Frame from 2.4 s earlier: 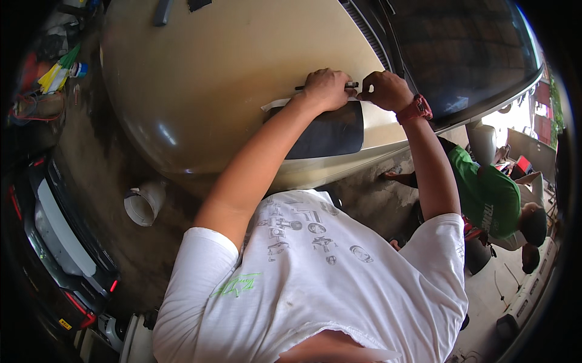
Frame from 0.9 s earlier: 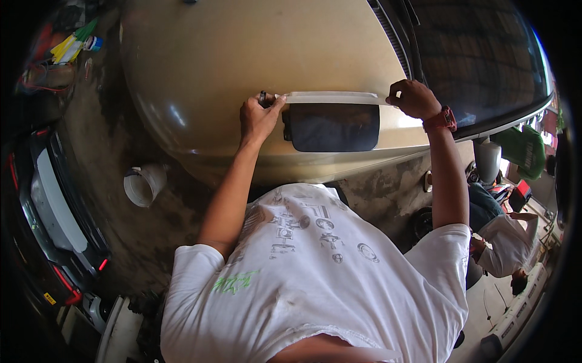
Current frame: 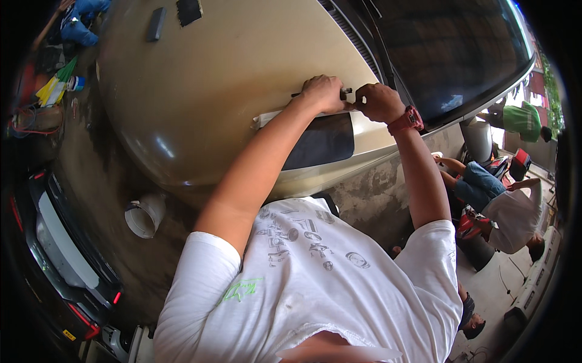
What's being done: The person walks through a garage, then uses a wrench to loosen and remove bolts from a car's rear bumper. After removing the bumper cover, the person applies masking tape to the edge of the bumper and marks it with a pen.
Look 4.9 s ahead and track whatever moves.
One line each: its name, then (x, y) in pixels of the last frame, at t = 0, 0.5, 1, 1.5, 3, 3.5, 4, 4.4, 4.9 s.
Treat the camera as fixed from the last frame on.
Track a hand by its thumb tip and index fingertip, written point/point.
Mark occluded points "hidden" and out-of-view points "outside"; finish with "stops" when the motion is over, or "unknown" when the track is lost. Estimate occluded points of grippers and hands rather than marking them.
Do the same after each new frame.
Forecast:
masking tape roll: hidden (394, 106) (336, 147) (301, 137) hidden (385, 129) (367, 106) (378, 107) (376, 113)
black pen: (327, 93) (323, 85) (238, 134) (264, 136) (307, 98) (339, 90) (299, 102) (244, 133) (266, 164)
left hand: (349, 109)/(341, 91) (351, 96)/(338, 88) (250, 128)/(250, 135) (288, 131)/(289, 124) (330, 107)/(318, 90) (347, 106)/(337, 94) (306, 115)/(313, 102) (254, 135)/(253, 121) (252, 141)/(272, 126)
right hand: (354, 105)/(358, 102) (393, 113)/(397, 93) (337, 148)/(333, 128) (305, 140)/(300, 120) (354, 108)/(358, 106) (391, 107)/(387, 108) (343, 110)/(347, 103) (365, 116)/(367, 102) (292, 164)/(296, 152)

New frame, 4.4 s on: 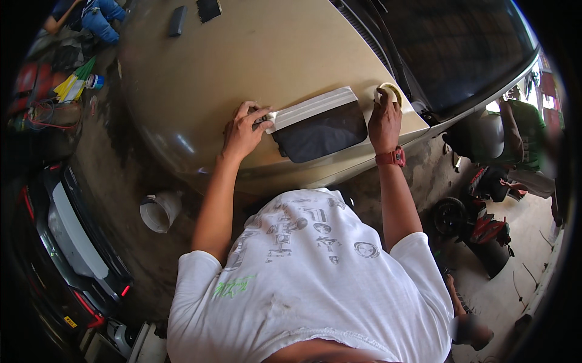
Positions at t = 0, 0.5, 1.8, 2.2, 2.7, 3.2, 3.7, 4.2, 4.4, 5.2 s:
black pen: (260, 120) (280, 144) (330, 124) (321, 127) (313, 124) (318, 123) (319, 121) stops
left hand: (271, 122)/(270, 109) (267, 120)/(287, 109) (284, 124)/(268, 118) (288, 127)/(273, 124) stops
right hand: (377, 105)/(378, 91) (306, 144)/(309, 131) (310, 115)/(309, 111) (304, 125)/(302, 120) (297, 127)/(296, 123) (300, 127)/(299, 123) (302, 123)/(300, 121) stops

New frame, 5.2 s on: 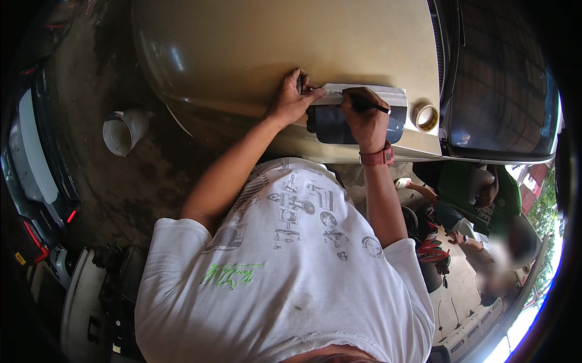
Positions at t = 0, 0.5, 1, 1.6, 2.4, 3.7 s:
black pen: (367, 103) (369, 103) (370, 102) (372, 102) (375, 105) (384, 101)
right hand: (348, 97)/(348, 94) (349, 96)/(349, 93) (350, 98)/(350, 95) (354, 98)/(353, 95) (356, 101)/(358, 98) (365, 97)/(365, 94)

